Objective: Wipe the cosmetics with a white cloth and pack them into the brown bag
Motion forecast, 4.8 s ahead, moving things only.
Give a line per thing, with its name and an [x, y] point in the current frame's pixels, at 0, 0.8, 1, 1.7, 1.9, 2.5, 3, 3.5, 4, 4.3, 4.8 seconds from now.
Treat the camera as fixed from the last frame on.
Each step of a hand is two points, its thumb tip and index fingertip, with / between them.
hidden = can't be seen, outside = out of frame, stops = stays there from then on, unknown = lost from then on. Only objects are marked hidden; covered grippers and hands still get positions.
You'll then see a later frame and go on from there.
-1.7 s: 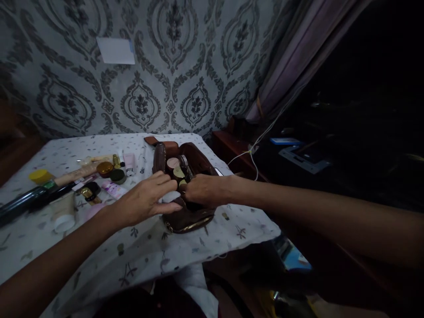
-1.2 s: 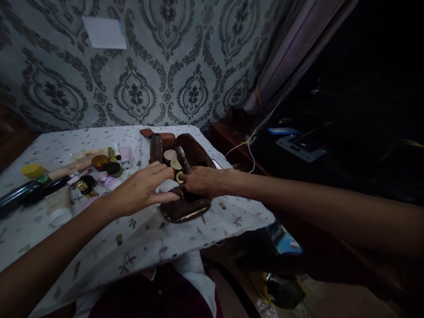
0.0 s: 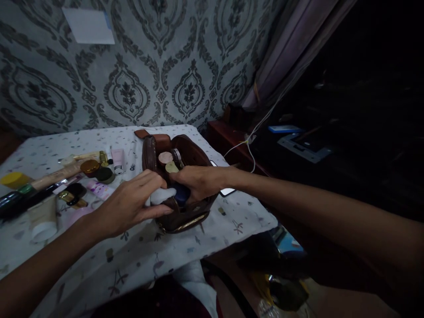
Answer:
white cloth: [161, 195] [164, 195] [165, 194] [166, 194] [166, 194] [168, 194] stops
jar with blue lid: [182, 193] [171, 163] [167, 149] [162, 148] [162, 148] [162, 147] [164, 150] hidden hidden hidden hidden
left hand: [171, 206]/[165, 195] [172, 207]/[169, 192] [172, 207]/[170, 192] [173, 206]/[170, 192] [174, 206]/[172, 191] [174, 206]/[172, 191] [174, 208]/[174, 189] [170, 203]/[172, 193] stops
right hand: [187, 204]/[175, 187] [170, 175]/[172, 158] [166, 162]/[169, 146] [164, 160]/[165, 151] [164, 160]/[165, 150] [163, 155]/[166, 150] [165, 155]/[166, 147] [164, 159]/[158, 149] [165, 165]/[159, 157] [167, 168]/[161, 163] [167, 178]/[164, 168]

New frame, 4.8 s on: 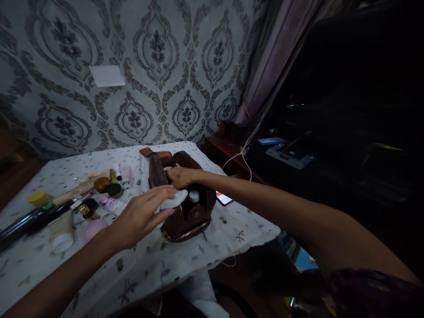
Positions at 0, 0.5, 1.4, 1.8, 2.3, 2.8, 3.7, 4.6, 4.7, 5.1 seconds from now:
white cloth: [173, 200] [173, 200] [114, 227] [69, 250] [48, 251] [39, 244] [82, 236] [66, 268] [65, 270] [72, 263]
green jar with dark lid: [115, 190] [115, 190] [115, 190] [115, 190] [115, 190] [112, 189] [100, 238] [82, 242] [84, 243] [94, 238]
jar with blue lid: hidden [173, 174] [179, 179] stops
left hand: [172, 208]/[176, 200] [171, 209]/[177, 199] [115, 228]/[122, 224] [82, 241]/[83, 248] [42, 230]/[42, 242] [19, 231]/[29, 233] [86, 239]/[90, 227] [62, 227]/[84, 229] [62, 229]/[81, 234] [65, 236]/[80, 238]
right hand: [170, 190]/[167, 181] [174, 184]/[174, 174] [172, 177]/[166, 171] [150, 202]/[147, 196] [113, 206]/[108, 201] [106, 195]/[115, 186] [94, 241]/[88, 234] [70, 260]/[85, 230] [72, 259]/[89, 228] [83, 249]/[97, 230]

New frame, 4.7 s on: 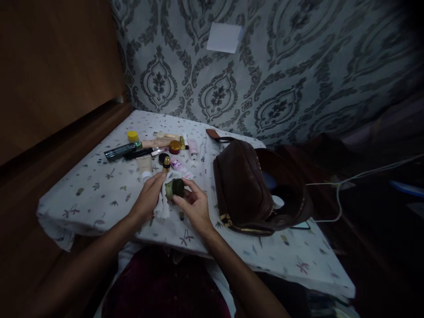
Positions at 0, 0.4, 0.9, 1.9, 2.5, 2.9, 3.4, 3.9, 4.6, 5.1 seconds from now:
white cloth: [162, 201] [167, 199] [159, 188] [168, 209] [163, 203] [159, 213] [158, 213] [158, 213] [173, 207] [158, 211]
green jar with dark lid: [175, 188] [179, 188] [175, 203] [176, 209] [173, 209] [172, 210] stops
left hand: [169, 170]/[171, 180] [169, 177]/[172, 183] [164, 187]/[166, 190] [166, 212]/[165, 216] [163, 202]/[169, 200] [159, 212]/[162, 210] [159, 211]/[162, 208] [159, 211]/[162, 206] [171, 218]/[178, 214] [156, 215]/[161, 212]
right hand: [171, 196]/[178, 179] [177, 193]/[180, 183] [169, 213]/[175, 197] [170, 221]/[170, 202] [169, 221]/[171, 202] [168, 223]/[167, 196] [171, 220]/[167, 201] [175, 222]/[164, 199] [169, 217]/[164, 201] [171, 223]/[159, 199]

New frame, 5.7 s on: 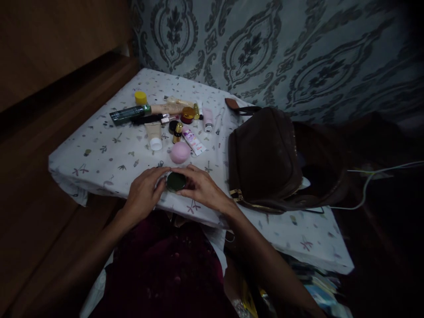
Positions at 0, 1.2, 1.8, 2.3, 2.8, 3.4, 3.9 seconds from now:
white cloth: [164, 178] [178, 175] [191, 181] [183, 175] [185, 178] [253, 200] hidden
green jar with dark lid: [176, 182] [189, 175] [197, 171] [200, 178] [199, 176] [326, 192] [358, 172]
brown leather bag: [284, 162] [284, 162] [284, 162] [284, 162] [284, 162] [284, 162] [293, 164]
left hand: [164, 178]/[171, 171] [174, 179]/[181, 172] [183, 186]/[196, 184] [177, 178]/[186, 177] [180, 180]/[189, 183] [241, 187]/[253, 197] [271, 209]/[286, 190]
right hand: [177, 192]/[169, 171] [177, 179]/[182, 167] [202, 157]/[195, 168] [203, 160]/[197, 171] [205, 166]/[197, 168] [341, 200]/[321, 167] [354, 184]/[359, 154]

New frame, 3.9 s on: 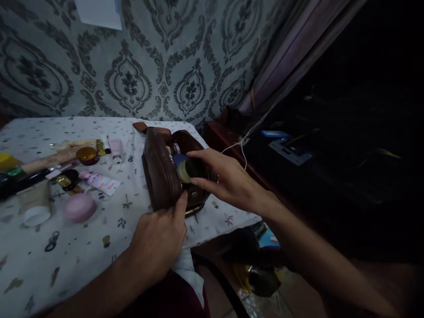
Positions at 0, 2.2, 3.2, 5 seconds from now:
left hand: [175, 220]/[184, 193] [149, 233]/[179, 212] [150, 236]/[176, 216] [147, 232]/[176, 214]
right hand: [190, 179]/[185, 156] [194, 189]/[189, 195] [190, 210]/[190, 216] [189, 192]/[193, 197]

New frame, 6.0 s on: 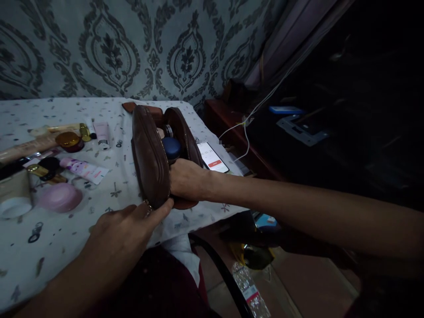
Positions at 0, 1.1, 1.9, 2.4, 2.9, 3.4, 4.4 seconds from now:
left hand: [135, 222]/[168, 202] [134, 224]/[169, 198] [133, 221]/[175, 195] [134, 218]/[175, 196] [134, 221]/[171, 198] [134, 221]/[169, 197] [132, 208]/[163, 192]
right hand: [165, 185]/[174, 189] [196, 173]/[194, 178] [190, 166]/[185, 168] [182, 173]/[185, 179] [176, 188]/[184, 191] [171, 190]/[177, 190] [194, 183]/[198, 194]

